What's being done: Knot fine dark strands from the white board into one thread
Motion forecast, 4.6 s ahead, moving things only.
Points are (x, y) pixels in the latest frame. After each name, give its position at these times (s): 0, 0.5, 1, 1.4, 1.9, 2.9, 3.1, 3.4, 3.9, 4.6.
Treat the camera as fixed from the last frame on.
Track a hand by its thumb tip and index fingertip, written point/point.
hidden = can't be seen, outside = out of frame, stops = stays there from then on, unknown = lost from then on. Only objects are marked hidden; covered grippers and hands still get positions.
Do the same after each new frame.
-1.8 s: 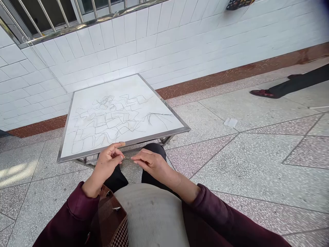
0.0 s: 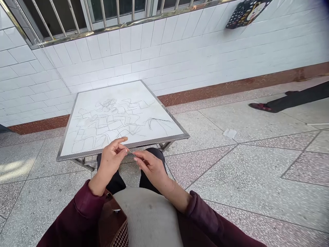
thin dark wire strand: (132, 154) (130, 156) (134, 153) (136, 152) (127, 159) (127, 162) (127, 163) (130, 161) (132, 163) (131, 159)
left hand: (129, 149)/(128, 139) (122, 146)/(120, 137) (118, 141)/(117, 134) (126, 151)/(125, 146) (127, 152)/(126, 149) (127, 156)/(128, 149) (126, 160)/(130, 152) (129, 165)/(135, 157) (131, 164)/(135, 155) (128, 156)/(127, 150)
right hand: (136, 159)/(132, 154) (134, 160)/(131, 160) (135, 157)/(134, 158) (136, 155)/(134, 156) (128, 163)/(128, 163) (129, 165)/(127, 167) (129, 167)/(128, 171) (132, 169)/(132, 177) (133, 166)/(134, 165) (139, 152)/(138, 152)

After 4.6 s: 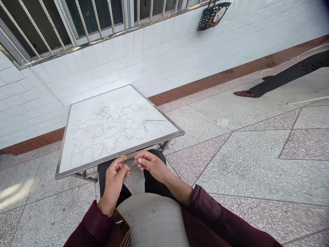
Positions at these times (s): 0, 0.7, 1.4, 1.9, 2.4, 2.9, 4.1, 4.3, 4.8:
thin dark wire strand: (131, 167) (136, 166) (135, 160) (131, 172) (137, 174) (128, 165) (132, 177) (133, 173) (145, 121)
left hand: (127, 163)/(126, 158) (133, 168)/(130, 156) (131, 172)/(131, 160) (138, 175)/(139, 179) (139, 178)/(138, 172) (118, 169)/(121, 164) (123, 175)/(123, 165) (118, 171)/(118, 163) (122, 175)/(125, 172)
right hand: (137, 159)/(136, 158) (142, 156)/(142, 159) (143, 156)/(142, 156) (132, 166)/(130, 168) (139, 165)/(138, 166) (137, 168)/(136, 168) (137, 180)/(136, 179) (139, 168)/(140, 167) (146, 118)/(146, 119)

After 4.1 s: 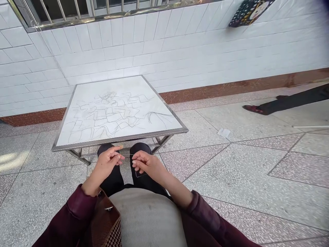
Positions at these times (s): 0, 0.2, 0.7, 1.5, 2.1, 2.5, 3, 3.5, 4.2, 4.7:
thin dark wire strand: (129, 158) (131, 154) (152, 109) (139, 106) hidden hidden hidden hidden hidden hidden
left hand: (121, 154)/(122, 146) (117, 150)/(117, 145) (118, 158)/(121, 156) (120, 155)/(125, 154) stops
right hand: (134, 161)/(133, 160) (137, 150)/(138, 151) (154, 106)/(153, 107) (141, 104)/(142, 104) (157, 115)/(156, 114) (159, 116)/(157, 115) (162, 121)/(161, 121) (162, 126)/(161, 127) (157, 113)/(156, 115) (157, 121)/(157, 122)

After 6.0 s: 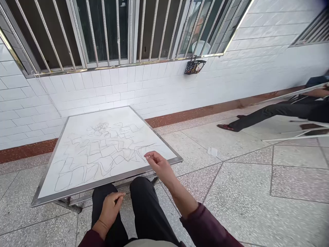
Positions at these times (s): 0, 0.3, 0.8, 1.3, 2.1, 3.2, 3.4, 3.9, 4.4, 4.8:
thin dark wire strand: (143, 156) (130, 176) (130, 188) (133, 201) (134, 215) (130, 204) (130, 204) (130, 204) (131, 201) (131, 199)
left hand: (121, 194)/(125, 194) (110, 172)/(116, 169) (121, 186)/(125, 179) (132, 209)/(130, 188) (131, 227)/(132, 200) (133, 202)/(130, 179) (132, 203)/(130, 180) (131, 203)/(130, 182) (132, 203)/(133, 181) (131, 198)/(126, 176)
right hand: (146, 155)/(145, 157) (139, 171)/(137, 172) (138, 182)/(135, 182) (141, 188)/(137, 191) (142, 199)/(137, 203) (135, 200)/(134, 208) (135, 201)/(133, 208) (134, 201)/(132, 208) (135, 200)/(134, 206) (134, 198)/(133, 201)

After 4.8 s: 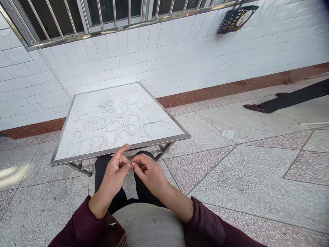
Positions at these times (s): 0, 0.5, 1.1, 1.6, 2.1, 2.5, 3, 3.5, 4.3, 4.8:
thin dark wire strand: (132, 163) (130, 162) (129, 162) (126, 166) (125, 167) (124, 167) (123, 161) (126, 165) stops
left hand: (132, 161)/(129, 145) (129, 159)/(124, 144) (128, 159)/(126, 146) (125, 163)/(127, 150) (124, 163)/(125, 152) (122, 163)/(124, 151) (114, 153)/(114, 146) (127, 161)/(127, 156) (119, 157)/(121, 153) (119, 158)/(121, 155)
right hand: (134, 163)/(133, 165) (134, 162)/(131, 162) (135, 163)/(130, 164) (132, 167)/(126, 167) (129, 170)/(125, 169) (129, 170)/(124, 169) (129, 169)/(126, 166) (126, 169)/(125, 166) (127, 170)/(125, 168) (129, 169)/(127, 169)

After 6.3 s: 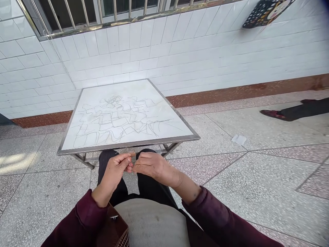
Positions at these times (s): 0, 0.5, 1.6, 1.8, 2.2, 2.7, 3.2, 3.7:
thin dark wire strand: (131, 163) (134, 162) (137, 162) (136, 163) (133, 160) (126, 160) (134, 156) (135, 157)
left hand: (133, 157)/(135, 154) (127, 152)/(127, 148) (135, 161)/(132, 149) (134, 162)/(132, 150) (131, 159)/(126, 147) (139, 161)/(131, 146) (120, 152)/(121, 146) (123, 155)/(123, 146)
right hand: (134, 169)/(131, 171) (139, 162)/(140, 149) (144, 154)/(142, 158) (144, 154)/(143, 159) (148, 155)/(147, 151) (132, 162)/(132, 163) (141, 156)/(142, 158) (141, 158)/(142, 161)

